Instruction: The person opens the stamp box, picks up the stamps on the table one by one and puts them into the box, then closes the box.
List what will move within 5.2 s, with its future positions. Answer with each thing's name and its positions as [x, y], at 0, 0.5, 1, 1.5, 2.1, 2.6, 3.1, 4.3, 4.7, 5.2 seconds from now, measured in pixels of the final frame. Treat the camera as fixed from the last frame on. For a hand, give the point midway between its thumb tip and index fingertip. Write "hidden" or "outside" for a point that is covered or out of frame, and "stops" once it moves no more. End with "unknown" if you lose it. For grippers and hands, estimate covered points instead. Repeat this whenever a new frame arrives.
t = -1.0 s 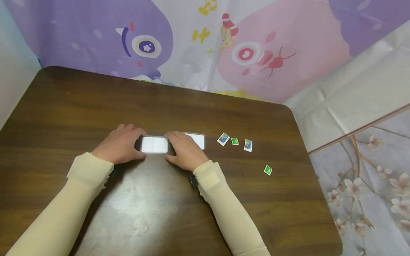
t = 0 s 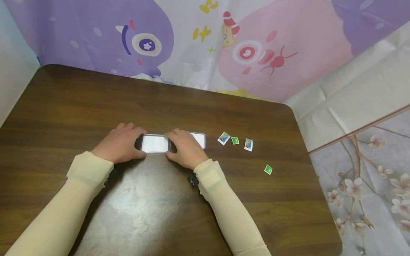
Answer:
clear plastic box lid: [156, 143] [162, 137] [174, 128] [198, 131] [206, 125] stops
left hand: [147, 144] [147, 143] [147, 143] [148, 143] [148, 143] [147, 143] [148, 144] [148, 142] [157, 138] [179, 138]
right hand: [166, 142] [170, 138] [181, 133] [204, 136] [210, 129] [211, 128] [212, 129] [213, 129] [209, 133] [199, 139]

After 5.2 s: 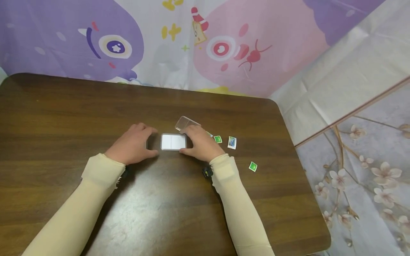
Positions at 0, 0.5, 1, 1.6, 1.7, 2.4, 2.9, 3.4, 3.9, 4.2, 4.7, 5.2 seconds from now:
right hand: [179, 141] [178, 142] [179, 142] [177, 142] [177, 143] [175, 143] [174, 144] [174, 145] [175, 146] stops

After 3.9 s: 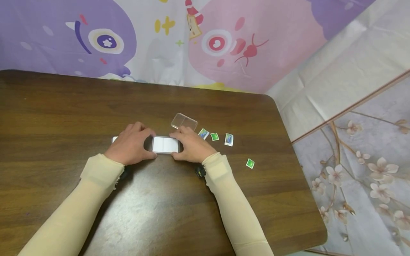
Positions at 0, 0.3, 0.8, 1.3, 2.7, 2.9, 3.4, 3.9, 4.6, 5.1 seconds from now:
clear plastic box lid: [165, 144] [166, 146] [167, 145] [167, 144] [166, 143] [166, 143] [166, 141] [164, 136] [170, 127] [174, 120]
right hand: [170, 144] [171, 146] [171, 146] [171, 146] [171, 146] [171, 145] [172, 143] [173, 137] [177, 128] [181, 123]

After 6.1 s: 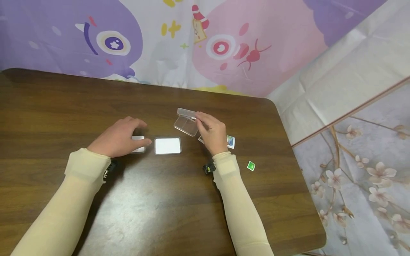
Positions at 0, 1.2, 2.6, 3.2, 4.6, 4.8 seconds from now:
clear plastic box lid: [189, 114] [207, 112] [204, 117] stops
stamp box base with white insert: [136, 143] [136, 143] [136, 143] [130, 145] [146, 144] [147, 144]
blue-green landscape stamp: [202, 139] [202, 139] [202, 139] [203, 138] [204, 131] [205, 129]
left hand: [150, 134] [148, 134] [148, 136] [129, 140] [144, 143] [145, 143]
right hand: [195, 117] [209, 113] [204, 124] [199, 132] [204, 133] [206, 130]

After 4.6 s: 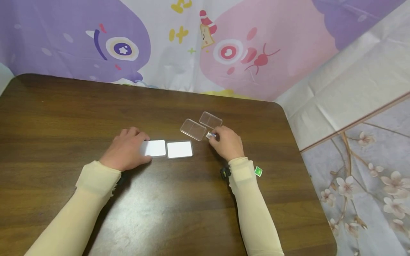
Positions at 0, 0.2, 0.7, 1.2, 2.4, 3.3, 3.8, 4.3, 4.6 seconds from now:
blue-green landscape stamp: [211, 135] [211, 133] [207, 136] hidden [205, 129] [204, 129] [172, 136] [149, 142] [146, 144]
right hand: [210, 136] [212, 134] [210, 135] [212, 131] [209, 129] [208, 129] [178, 136] [153, 140] [149, 142]

